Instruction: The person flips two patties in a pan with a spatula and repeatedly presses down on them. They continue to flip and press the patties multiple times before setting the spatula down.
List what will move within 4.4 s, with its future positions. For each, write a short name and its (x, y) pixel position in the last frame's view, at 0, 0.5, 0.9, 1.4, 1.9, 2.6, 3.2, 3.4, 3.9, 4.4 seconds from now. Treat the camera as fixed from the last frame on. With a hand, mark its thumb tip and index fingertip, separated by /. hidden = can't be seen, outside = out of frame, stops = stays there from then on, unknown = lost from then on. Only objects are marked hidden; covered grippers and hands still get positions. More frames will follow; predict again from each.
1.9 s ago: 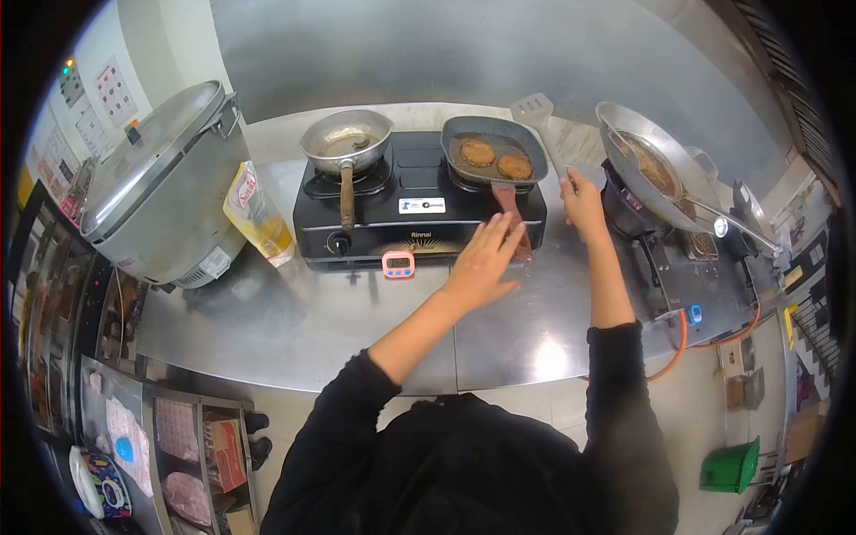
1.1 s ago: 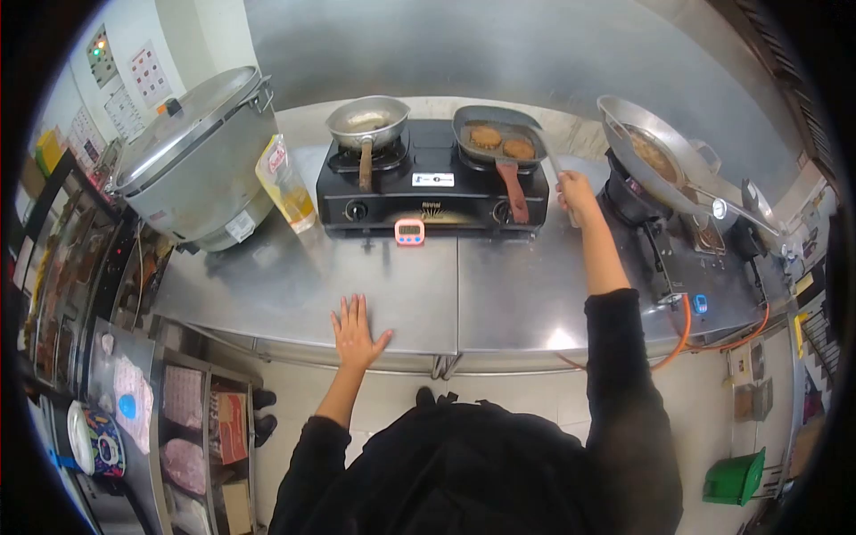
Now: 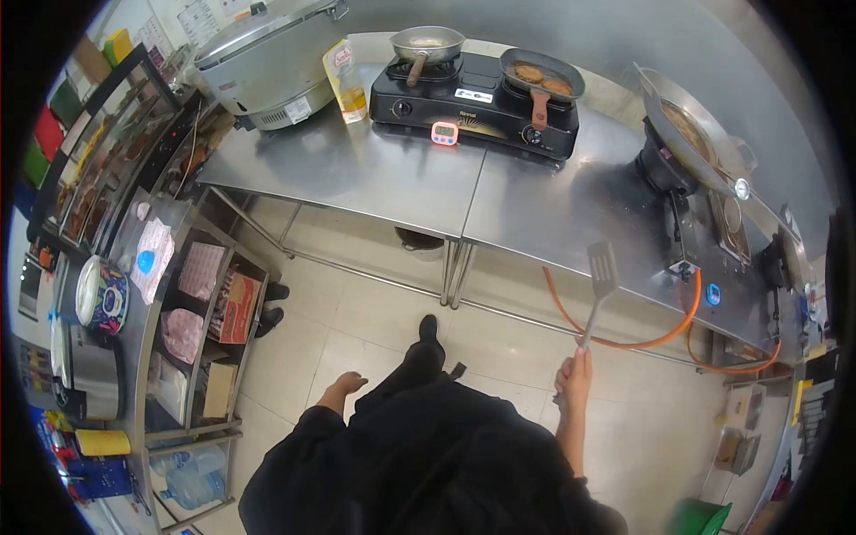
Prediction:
gray slotted spatula: (595, 305) (602, 208) (579, 91) (566, 74) (546, 64) (537, 59) stops
browned round patty: (528, 74) (528, 74) (528, 74) (528, 74) (523, 67) (519, 63) (520, 72) (517, 69) (518, 60) (515, 67)
browned round patty: (556, 87) (556, 87) (556, 87) (548, 66) (537, 53) stops
left hand: (367, 381)/(357, 375) (352, 264)/(335, 249) (372, 184)/(351, 166) stops
right hand: (581, 349)/(575, 340) (594, 254)/(602, 245) (590, 121)/(595, 106) (577, 94)/(577, 86) (561, 81)/(559, 74) (549, 73)/(548, 69) (555, 79)/(553, 71) (553, 84)/(552, 77) (548, 74)/(544, 66) (553, 81)/(550, 74)

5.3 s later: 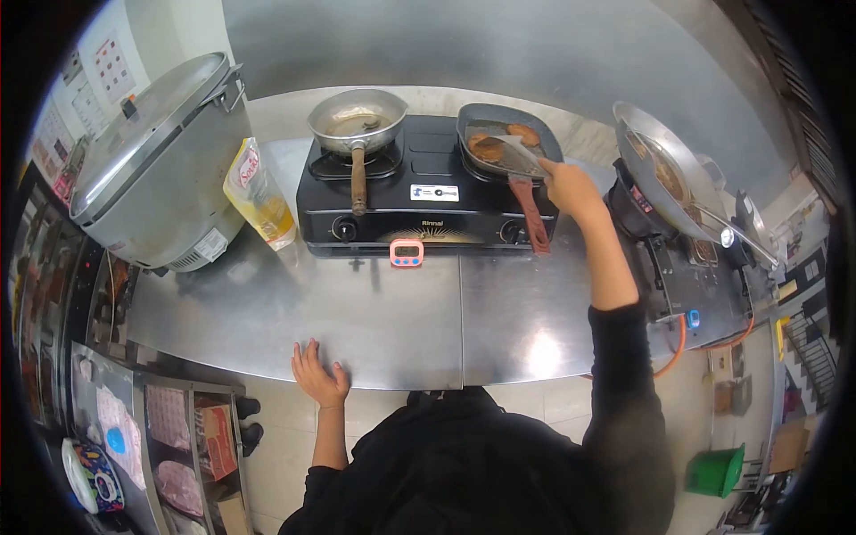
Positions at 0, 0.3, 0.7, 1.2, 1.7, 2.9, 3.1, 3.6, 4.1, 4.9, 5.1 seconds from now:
gray slotted spatula: (530, 156) (550, 138) (566, 162) (558, 174) (558, 161) (516, 131) (523, 134) (559, 155) (573, 179) (571, 176) (569, 169)
browned round patty: (523, 134) (523, 133) (525, 160) (520, 162) (526, 147) (479, 124) (486, 125) (522, 144) (528, 164) (531, 162) (531, 155)
right hand: (554, 179)/(547, 166) (569, 157)/(564, 147) (584, 187)/(577, 169) (580, 203)/(574, 183) (577, 189)/(573, 171) (533, 152)/(526, 137) (541, 156)/(532, 139) (578, 177)/(570, 163) (599, 206)/(590, 189) (597, 204)/(590, 186) (591, 196)/(585, 180)

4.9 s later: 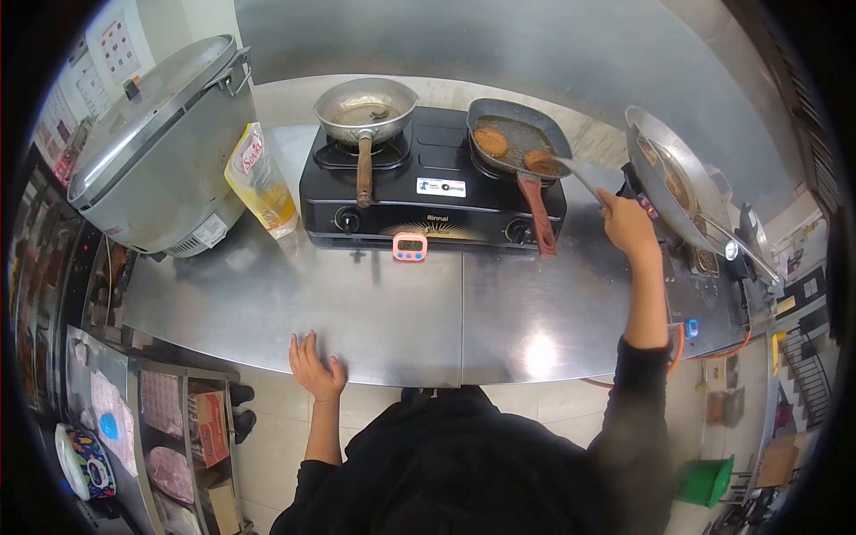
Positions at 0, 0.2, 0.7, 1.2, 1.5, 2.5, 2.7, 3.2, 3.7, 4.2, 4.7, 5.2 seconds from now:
gray slotted spatula: (582, 179) (580, 172) (555, 138) (527, 135) (524, 128) (565, 172) (582, 171) (554, 169) (531, 147) (529, 127) (540, 158) (557, 138)
browned round patty: (490, 140) (490, 140) (490, 140) (491, 126) (491, 124) (526, 161) (541, 165) (507, 155) (488, 134) (492, 122) (496, 148) (499, 153)
browned round patty: (543, 162) (543, 155) (523, 128) stops
right hand: (607, 209)/(601, 190) (601, 201)/(595, 184) (572, 160)/(565, 145) (546, 160)/(538, 144) (544, 150)/(535, 136) (592, 201)/(581, 182) (608, 200)/(598, 181) (582, 201)/(573, 181) (555, 173)/(544, 156) (547, 148)/(539, 134) (566, 187)/(556, 170) (572, 159)/(566, 144)

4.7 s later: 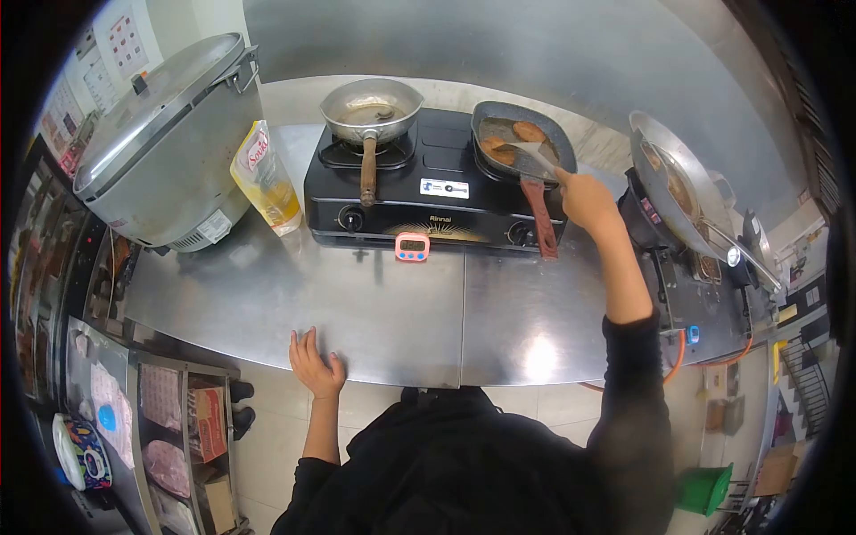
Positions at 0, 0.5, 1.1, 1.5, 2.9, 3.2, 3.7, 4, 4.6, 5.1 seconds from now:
gray slotted spatula: (543, 160) (561, 141) (584, 175) (575, 165) (536, 133) (562, 150) (582, 170) (544, 167) (574, 179) (582, 176)
browned round patty: (528, 132) (530, 132) (543, 165) (540, 152) (504, 125) (528, 137) (540, 164) stops
right hand: (568, 190)/(559, 173) (575, 162)/(570, 148) (606, 202)/(599, 185) (594, 194)/(586, 177) (553, 152)/(546, 142) (578, 171)/(572, 160) (604, 201)/(596, 179) (567, 200)/(559, 179) (594, 208)/(588, 189) (598, 217)/(598, 193)

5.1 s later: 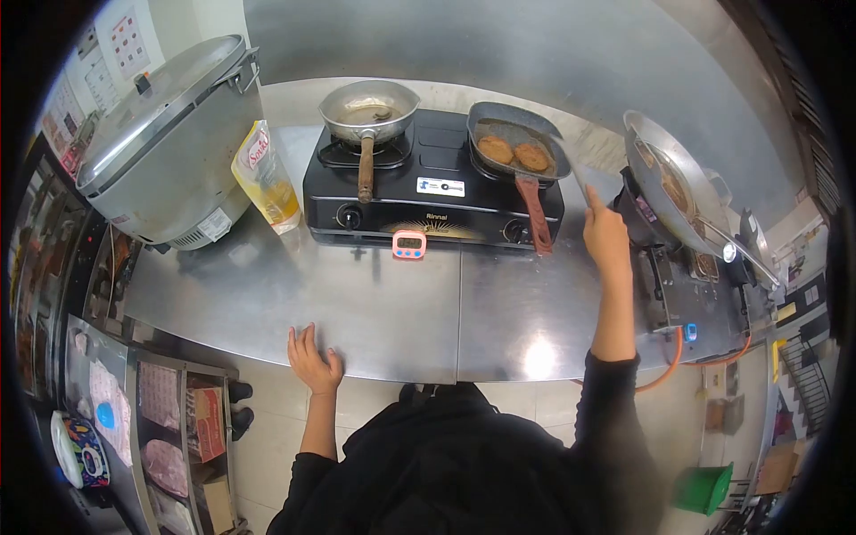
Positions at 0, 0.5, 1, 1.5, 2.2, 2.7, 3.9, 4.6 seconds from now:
gray slotted spatula: (575, 173) (599, 209) (595, 316) (586, 471) outside outside (607, 375) (571, 159)
left hand: (330, 350)/(311, 326) (329, 350)/(311, 327) (335, 360)/(306, 341) (367, 534)/(357, 533) outside outside (361, 445)/(349, 426) (518, 252)/(537, 222)
right hand: (591, 212)/(591, 189) (602, 246)/(594, 232) (596, 337)/(587, 328) (582, 481)/(579, 476) outside outside (592, 415)/(591, 401) (591, 189)/(597, 185)

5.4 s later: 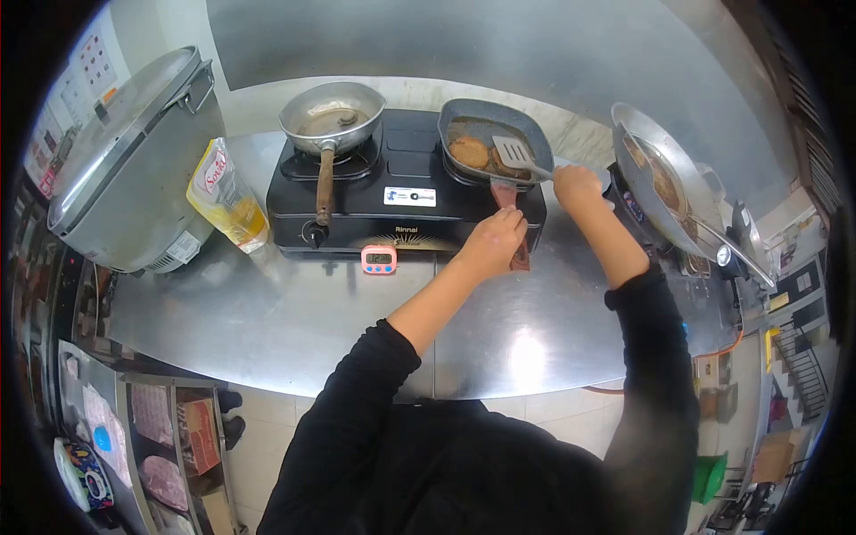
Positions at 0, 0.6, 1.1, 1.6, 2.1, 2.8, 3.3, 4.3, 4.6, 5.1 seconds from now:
gray slotted spatula: (535, 169) (531, 170) (529, 167) (517, 159) (524, 161) (527, 152) (524, 146) (522, 144) (524, 159) (539, 145)
right hand: (560, 186)/(562, 183) (556, 188)/(556, 182) (551, 186)/(552, 182) (542, 176)/(541, 171) (548, 177)/(549, 176) (551, 166)/(553, 165) (548, 162)/(549, 159) (549, 159)/(549, 156) (548, 174)/(549, 172) (561, 140)/(565, 139)

